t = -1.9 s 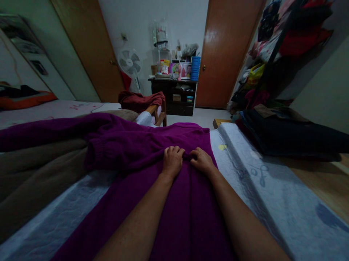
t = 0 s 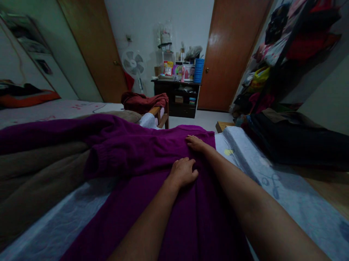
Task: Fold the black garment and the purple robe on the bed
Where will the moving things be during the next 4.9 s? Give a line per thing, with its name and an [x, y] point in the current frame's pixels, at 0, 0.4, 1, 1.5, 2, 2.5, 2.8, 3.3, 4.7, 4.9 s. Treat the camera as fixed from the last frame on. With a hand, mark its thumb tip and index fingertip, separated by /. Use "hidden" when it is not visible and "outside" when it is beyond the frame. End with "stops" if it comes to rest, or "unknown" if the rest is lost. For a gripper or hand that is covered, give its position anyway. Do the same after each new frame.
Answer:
purple robe: [162, 168] [161, 167] [163, 166] [163, 165] [163, 166] [162, 167] [162, 166] [159, 173] [140, 255] outside
left hand: [195, 169]/[194, 165] [190, 164]/[189, 163] [193, 171]/[194, 158] stops
right hand: [187, 145]/[184, 140] [184, 143]/[184, 135] [186, 145]/[188, 138] [198, 138]/[202, 135] [196, 142]/[200, 135] [191, 144]/[193, 137] [196, 147]/[193, 144] [195, 175]/[193, 166] [206, 207]/[199, 200] [235, 194]/[218, 198]

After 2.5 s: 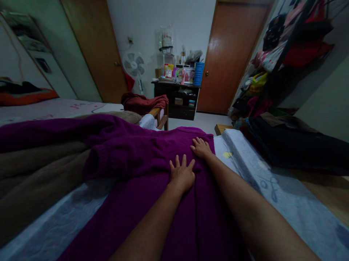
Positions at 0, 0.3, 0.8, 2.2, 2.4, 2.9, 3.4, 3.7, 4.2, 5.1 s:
purple robe: [161, 169] [161, 168] [158, 175] [141, 257] outside [146, 244] [153, 245] [153, 247] [153, 239] [157, 187]
right hand: [191, 146]/[193, 139] [196, 149]/[192, 146] [194, 177]/[192, 168] [205, 209]/[199, 202] [235, 197]/[218, 200] outside/[240, 245] outside outside outside [214, 205]/[210, 192]

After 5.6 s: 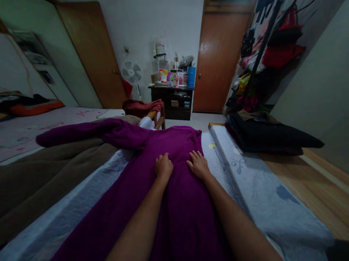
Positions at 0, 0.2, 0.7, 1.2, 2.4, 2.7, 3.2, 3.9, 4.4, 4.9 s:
purple robe: [153, 162] [159, 163] stops
left hand: [170, 160]/[170, 154] [179, 155]/[182, 149] [192, 162]/[187, 152] stops
right hand: [187, 161]/[189, 153] [188, 161]/[189, 154] [195, 138]/[195, 136] [194, 136]/[192, 137] [190, 136]/[190, 134] [199, 139]/[201, 142] [196, 140]/[198, 142] [188, 138]/[190, 133] [186, 138]/[191, 134] [184, 144]/[187, 139]

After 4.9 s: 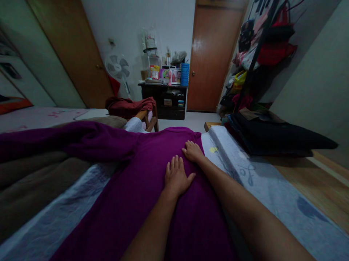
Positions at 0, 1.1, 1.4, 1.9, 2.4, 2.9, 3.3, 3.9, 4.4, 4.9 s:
left hand: [194, 173]/[181, 158] [184, 170]/[182, 159] [185, 170]/[185, 159] [191, 175]/[188, 162] [195, 251]/[192, 220] outside/[187, 232] outside/[189, 251] outside/[189, 250] outside/[188, 252] outside/[188, 255]
right hand: [182, 149]/[185, 143] [188, 163]/[190, 155] [189, 185]/[193, 169] [196, 243]/[199, 207] [209, 248]/[202, 215] outside/[210, 244] outside outside outside/[193, 258] outside

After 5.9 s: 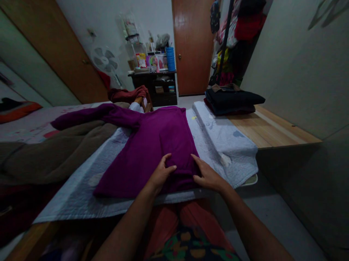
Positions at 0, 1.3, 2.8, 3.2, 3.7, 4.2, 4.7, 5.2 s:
left hand: [176, 165]/[172, 154] [182, 174]/[181, 162] [179, 165]/[182, 158] [153, 148]/[152, 142] [154, 144]/[153, 138] [170, 153]/[171, 148] [181, 177]/[188, 170] [187, 162]/[190, 161]
right hand: [193, 176]/[190, 156] [189, 164]/[182, 158] [199, 166]/[195, 162] [173, 170]/[174, 165] [175, 165]/[172, 164] [186, 173]/[178, 172] [194, 148]/[187, 143] [201, 169]/[192, 164]

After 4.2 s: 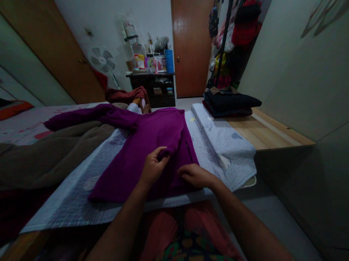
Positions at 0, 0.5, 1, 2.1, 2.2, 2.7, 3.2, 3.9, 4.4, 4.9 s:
left hand: [170, 155]/[170, 150] [180, 180]/[187, 172] [187, 165]/[190, 163] [195, 179]/[197, 172] [195, 179]/[197, 172] [188, 179]/[192, 172] [181, 166]/[183, 157] [176, 154]/[175, 145] unknown
right hand: [186, 176]/[177, 175] [193, 150]/[186, 145] [201, 172]/[191, 167] [204, 186]/[200, 181] [204, 186]/[201, 182] [203, 184]/[202, 182] [186, 155]/[182, 148] [181, 143]/[178, 137] [178, 146]/[178, 139] [183, 158]/[184, 145]

